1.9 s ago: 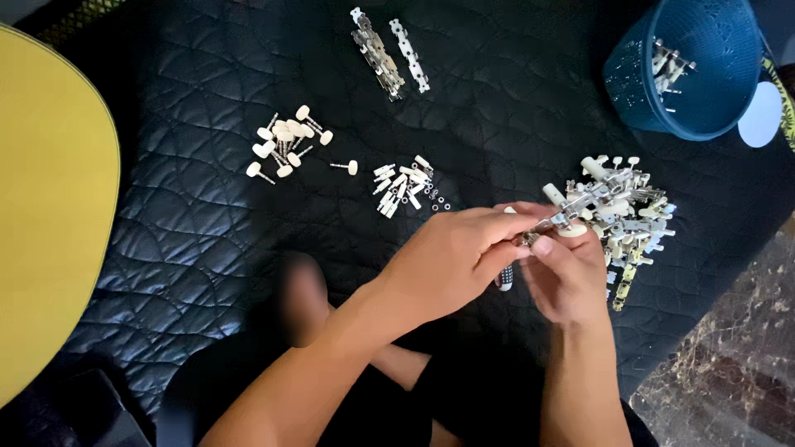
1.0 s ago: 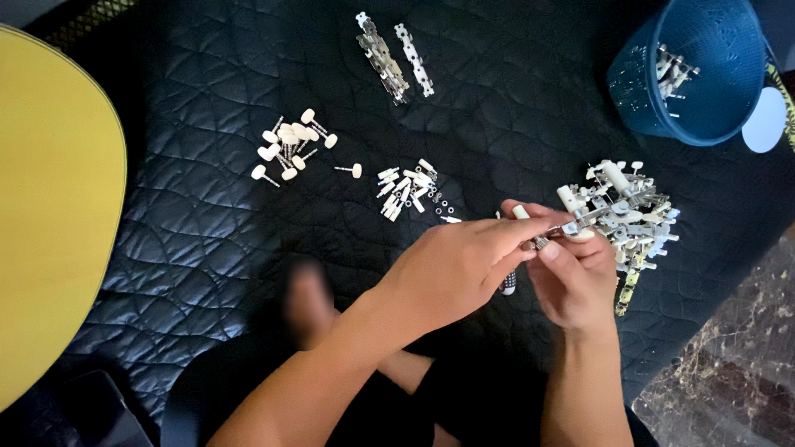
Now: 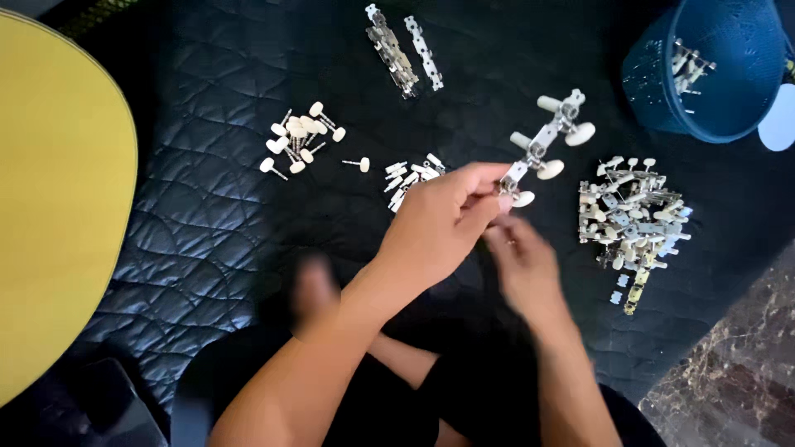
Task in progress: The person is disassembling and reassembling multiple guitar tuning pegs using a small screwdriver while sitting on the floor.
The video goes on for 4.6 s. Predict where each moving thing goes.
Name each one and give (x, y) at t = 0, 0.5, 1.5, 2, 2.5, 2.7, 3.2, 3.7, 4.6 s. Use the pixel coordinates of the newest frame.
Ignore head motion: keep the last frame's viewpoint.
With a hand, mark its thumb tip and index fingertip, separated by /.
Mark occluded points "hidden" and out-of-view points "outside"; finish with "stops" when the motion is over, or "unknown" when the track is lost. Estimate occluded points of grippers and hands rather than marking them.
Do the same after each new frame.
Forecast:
three-peg guitar tuner assembly: (538, 149) (535, 143) (563, 174) (560, 173) (571, 179) (580, 181) (587, 190) stops
left hand: (506, 202)/(509, 170) (504, 195)/(508, 164) (516, 217)/(530, 185) (512, 218)/(529, 186) (520, 219)/(534, 186) (522, 225)/(540, 195) (528, 233)/(549, 202) (535, 234)/(551, 202) (533, 237)/(546, 198)
right hand: (491, 230)/(488, 221) (441, 243)/(446, 233) (527, 219)/(539, 212) (533, 211)/(536, 206) (536, 209)/(548, 207) (543, 216)/(563, 214) (549, 222)/(587, 182) (554, 223)/(558, 222) (545, 224)/(557, 194)

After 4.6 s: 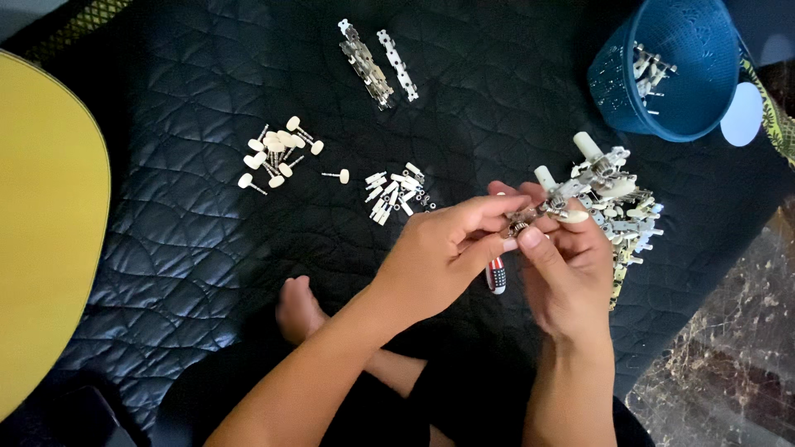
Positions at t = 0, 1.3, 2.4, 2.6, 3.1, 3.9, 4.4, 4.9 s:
three-peg guitar tuner assembly: (560, 197) (548, 187) (546, 193) (551, 197) (559, 204) (561, 206) (567, 221) (556, 209)
left hand: (507, 241)/(517, 202) (504, 234)/(514, 201) (504, 239)/(515, 206) (504, 241)/(517, 210) (507, 244)/(520, 213) (505, 246)/(527, 209) (509, 255)/(529, 227) (507, 253)/(530, 219)
right hand: (518, 228)/(528, 198) (516, 227)/(536, 218) (522, 226)/(526, 221) (523, 229)/(526, 226) (521, 231)/(533, 225) (532, 239)/(537, 231) (533, 250)/(540, 210) (523, 238)/(512, 211)

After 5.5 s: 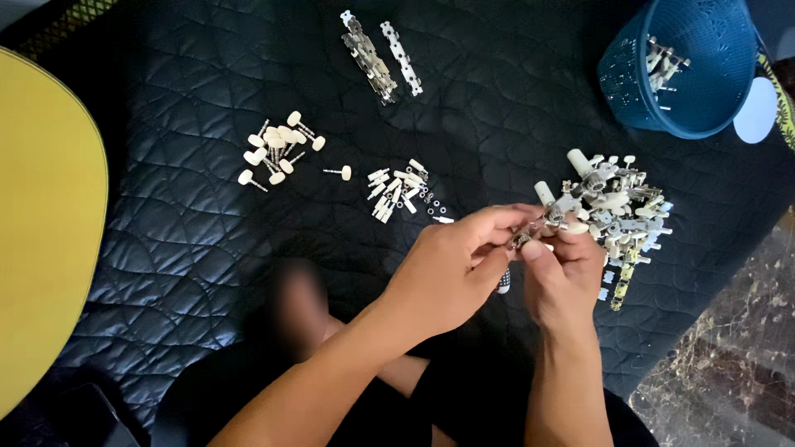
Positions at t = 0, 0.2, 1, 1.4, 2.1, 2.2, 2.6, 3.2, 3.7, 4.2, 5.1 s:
three-peg guitar tuner assembly: (560, 209) (558, 207) (521, 184) (515, 183) (518, 188) (519, 188) (519, 187) (513, 191) (518, 203) (494, 219) (494, 227)
American flag pattern screwdriver: (504, 279) (504, 279) (500, 250) (573, 302) (536, 294) (536, 294) (535, 293) (542, 275) (560, 286) (529, 273) (565, 258)
left hand: (503, 251)/(532, 215) (500, 249)/(535, 214) (490, 230)/(494, 198) (479, 228)/(497, 201) (481, 233)/(501, 206) (481, 233)/(500, 206) (480, 233)/(504, 206) (472, 228)/(489, 204) (474, 236)/(495, 217) (474, 254)/(484, 244) (470, 259)/(485, 249)
right hand: (528, 242)/(530, 231) (535, 241)/(523, 231) (496, 273)/(508, 256) (554, 326)/(588, 301) (534, 317)/(548, 295) (535, 319)/(549, 294) (534, 316)/(548, 289) (543, 303)/(582, 283) (558, 325)/(607, 268) (531, 291)/(548, 285) (568, 278)/(564, 244)

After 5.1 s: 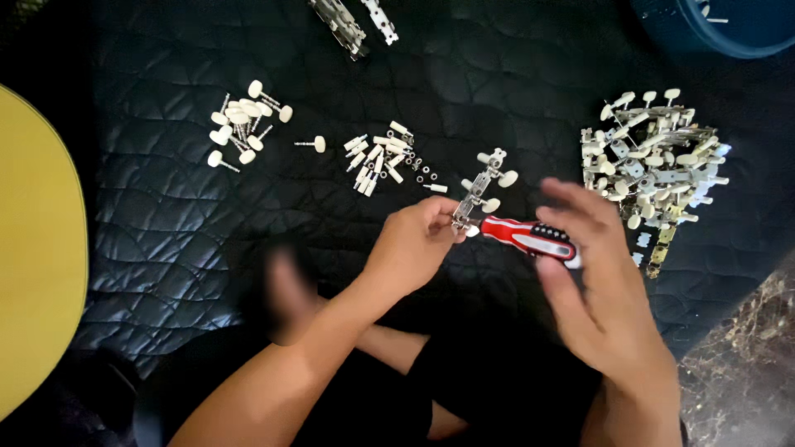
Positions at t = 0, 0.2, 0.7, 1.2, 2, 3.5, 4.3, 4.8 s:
three-peg guitar tuner assembly: (477, 192) (470, 189) (486, 205) (435, 325) (441, 295) (436, 295) (427, 289) (440, 303)
American flag pattern screwdriver: (517, 235) (511, 232) (507, 283) outside (447, 400) (455, 381) (448, 381) (452, 400)
left hand: (450, 231)/(469, 219) (449, 229)/(465, 214) (463, 250)/(477, 228) (428, 375)/(434, 348) (423, 331)/(428, 310) (418, 331)/(422, 306) (417, 328)/(420, 308) (421, 339)/(429, 316)
right hand: (544, 254)/(539, 212) (533, 244)/(541, 215) (517, 324)/(499, 288) outside/(499, 435) (440, 429)/(468, 405) (455, 403)/(487, 400) (449, 402)/(475, 375) (454, 433)/(469, 406)

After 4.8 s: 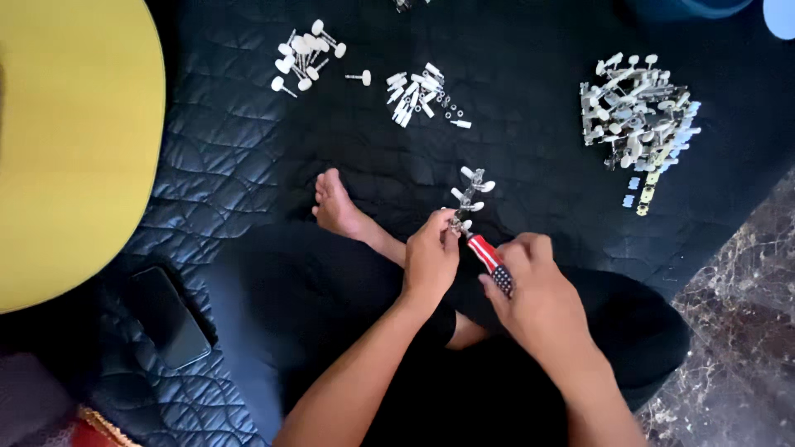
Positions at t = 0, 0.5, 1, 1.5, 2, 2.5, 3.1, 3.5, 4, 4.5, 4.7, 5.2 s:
American flag pattern screwdriver: (484, 255) (483, 243) (477, 246) (490, 245) (487, 243) (475, 249) (467, 249) (465, 248) (461, 246) (468, 236) (471, 236) (496, 260)
left hand: (449, 233)/(456, 213) (445, 227)/(446, 208) (446, 227)/(448, 208) (444, 229)/(446, 210) (446, 228)/(447, 208) (444, 229)/(450, 211) (448, 229)/(446, 208) (447, 229)/(447, 211) (440, 231)/(440, 213) (441, 231)/(441, 222) (442, 232)/(442, 218) (466, 216)/(465, 213)
right hand: (486, 283)/(499, 255) (486, 265)/(500, 249) (479, 260)/(499, 252) (489, 269)/(518, 238) (496, 269)/(509, 250) (476, 272)/(488, 253) (474, 274)/(477, 246) (471, 268)/(475, 243) (464, 264)/(465, 238) (466, 246)/(462, 230) (468, 245)/(465, 230) (495, 271)/(494, 244)

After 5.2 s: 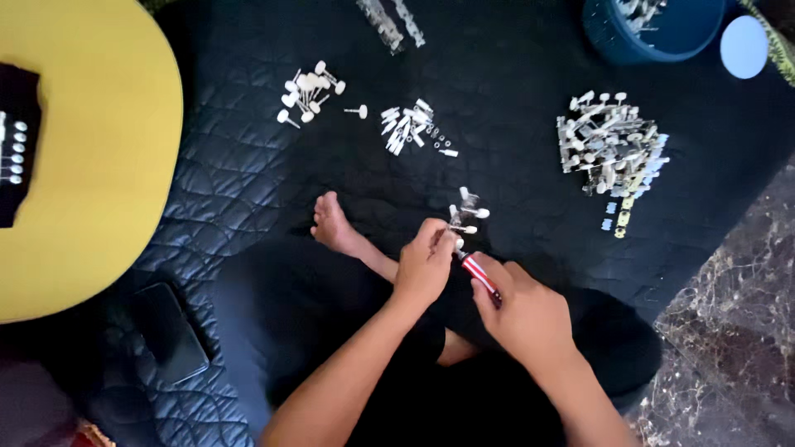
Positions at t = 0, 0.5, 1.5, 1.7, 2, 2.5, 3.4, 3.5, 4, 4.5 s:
three-peg guitar tuner assembly: (458, 216) (417, 195) (423, 197) (423, 197) (422, 197) (413, 194) (416, 195) (414, 192) (411, 184) (417, 184)
American flag pattern screwdriver: (477, 273) (451, 254) (456, 251) (456, 251) (453, 249) (432, 238) (440, 244) (436, 236) (426, 235) (426, 232)
left hand: (451, 235)/(450, 232) (421, 205)/(434, 194) (424, 206)/(441, 199) (423, 207)/(440, 199) (423, 206)/(440, 199) (414, 203)/(419, 199) (426, 203)/(419, 207) (423, 201)/(420, 203) (411, 194)/(414, 191) (411, 197)/(413, 191)
right hand: (476, 283)/(475, 259) (454, 270)/(454, 241) (458, 265)/(460, 236) (458, 266)/(461, 237) (456, 264)/(457, 236) (433, 253)/(437, 226) (439, 261)/(437, 240) (439, 255)/(438, 236) (420, 242)/(425, 229) (422, 235)/(423, 225)

